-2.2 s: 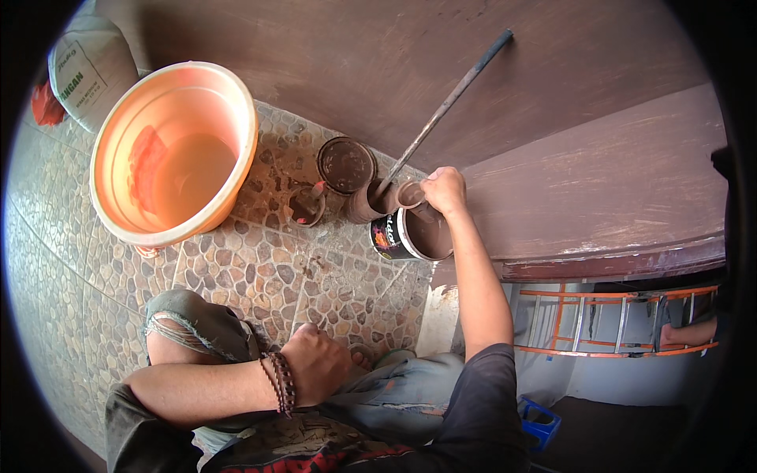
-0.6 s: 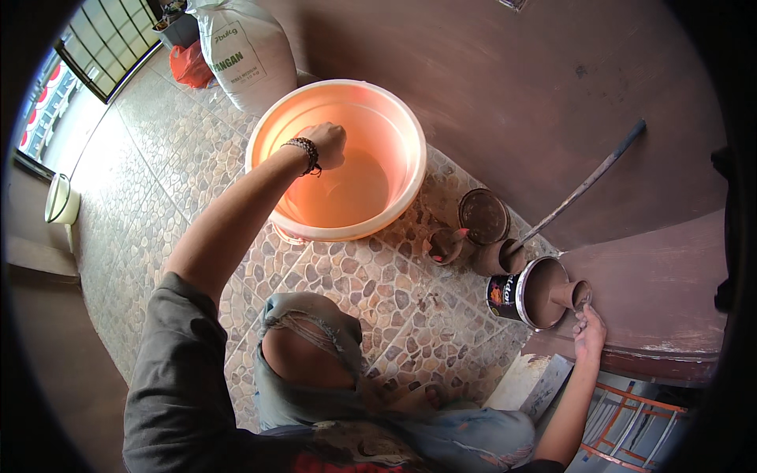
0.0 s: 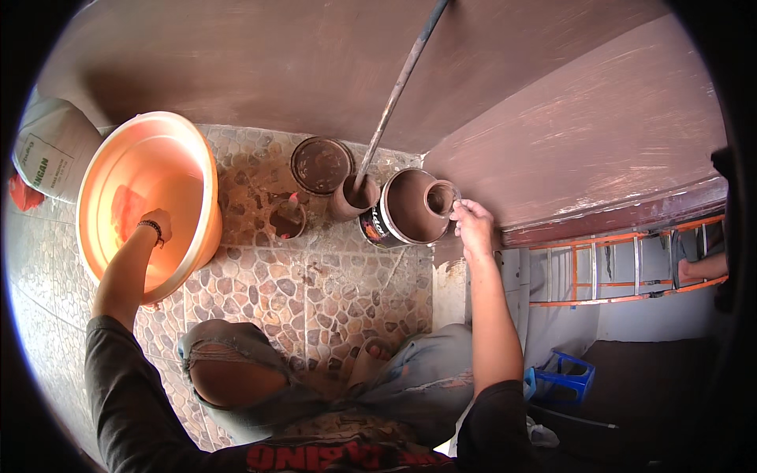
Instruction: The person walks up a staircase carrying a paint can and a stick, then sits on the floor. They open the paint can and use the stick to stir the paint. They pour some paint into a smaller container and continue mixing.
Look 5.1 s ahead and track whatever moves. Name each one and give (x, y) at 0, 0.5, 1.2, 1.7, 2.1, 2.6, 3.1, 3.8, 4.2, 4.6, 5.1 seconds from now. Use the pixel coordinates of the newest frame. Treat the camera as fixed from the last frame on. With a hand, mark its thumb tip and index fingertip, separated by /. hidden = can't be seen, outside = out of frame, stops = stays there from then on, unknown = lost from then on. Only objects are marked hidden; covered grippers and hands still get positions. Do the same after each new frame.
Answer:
brown paint-coated plastic cup: (439, 199) (433, 199) (453, 186) (455, 192) (452, 192) (439, 189) (430, 195) stops
clear plastic cup: hidden (165, 221) (161, 214) (164, 203) (141, 186) (212, 142) (430, 147) (449, 163) (451, 152) (455, 146) (464, 139)
left hand: (163, 234)/(161, 234) (155, 219)/(152, 218) (148, 212)/(142, 219) (152, 204)/(144, 215) (125, 180)/(125, 194) (186, 124)/(184, 141) (421, 133)/(414, 144) (445, 156)/(434, 155) (452, 157)/(443, 156) (455, 156)/(448, 154) (458, 163)/(457, 161)
right hand: (455, 202)/(455, 203) (449, 202)/(451, 198) (440, 214)/(442, 209) (469, 197)/(471, 195) (469, 197)/(466, 197) (457, 196)/(457, 197) (450, 193)/(448, 194) stops

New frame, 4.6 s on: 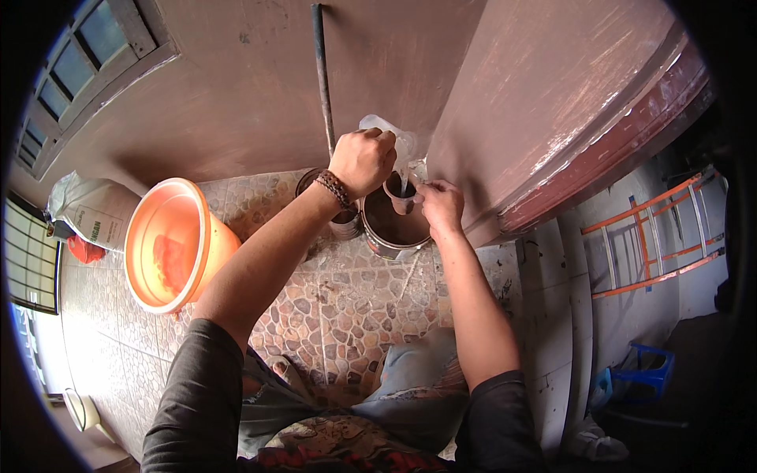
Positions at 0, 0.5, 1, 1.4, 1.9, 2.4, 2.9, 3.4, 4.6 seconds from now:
brown paint-coated plastic cup: (400, 193) (401, 194) (405, 191) (407, 185) (405, 188) (390, 189) (367, 191) (361, 193) (366, 189)
clear plastic cup: (388, 138) (390, 128) (386, 132) (370, 147) (258, 206) (230, 212) (217, 211) hidden (212, 213)
left hand: (391, 148)/(384, 148) (395, 154)/(391, 152) (391, 157)/(385, 155) (356, 144)/(356, 155) (236, 204)/(243, 221) (216, 215)/(220, 233) (205, 216)/(210, 235) unknown
right hand: (420, 186)/(418, 192) (420, 186)/(419, 190) (421, 182)/(421, 187) (428, 181)/(427, 182) (422, 183)/(423, 182) (404, 182)/(408, 182) (379, 179)/(383, 178) (368, 182)/(374, 181) (369, 179)/(375, 178)

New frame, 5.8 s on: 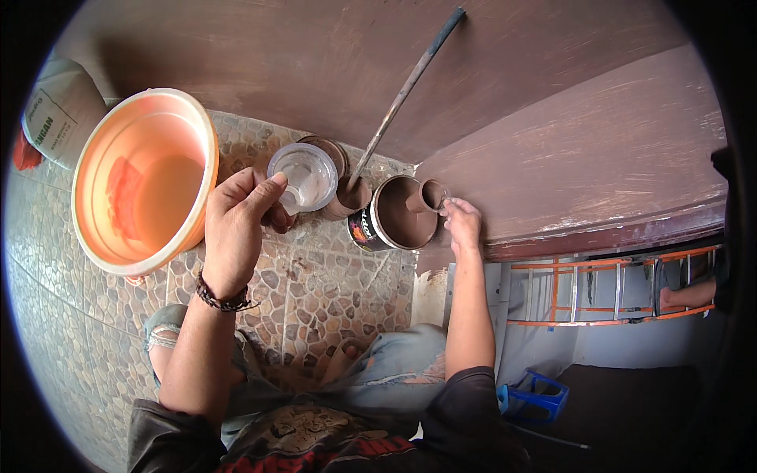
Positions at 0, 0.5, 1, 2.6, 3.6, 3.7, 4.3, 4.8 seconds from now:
brown paint-coated plastic cup: (427, 197) (410, 193) (379, 187) (429, 202) (430, 198) (429, 196) (420, 198) (410, 198)
clear plastic cup: hidden (299, 175) (284, 175) hidden (164, 135) (163, 131) (363, 156) (437, 175)
right hand: (445, 199)/(443, 199) (428, 193)/(429, 194) (385, 182)/(390, 180) (449, 205)/(448, 203) (457, 209)/(455, 212) (455, 209)/(453, 212) (440, 215)/(438, 215) (427, 216)/(427, 213)

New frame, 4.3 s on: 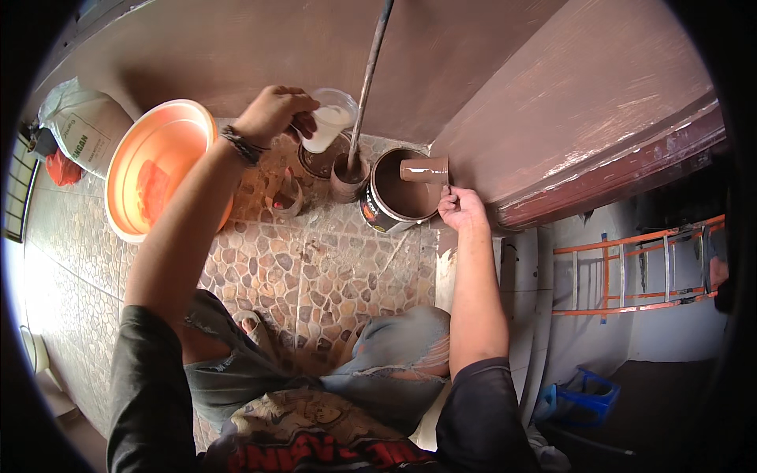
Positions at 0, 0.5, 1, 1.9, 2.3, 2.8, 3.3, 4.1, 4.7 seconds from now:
clear plastic cup: (328, 119) (422, 135) (433, 141) (437, 144) (432, 142) (431, 141) (425, 141) (436, 138) (439, 131)
left hand: (314, 100)/(314, 112) (416, 128)/(410, 135) (429, 133)/(421, 132) (431, 138)/(423, 138) (425, 137)/(417, 137) (424, 136)/(415, 137) (417, 135)/(409, 136) (429, 133)/(421, 135) (431, 127)/(423, 128)

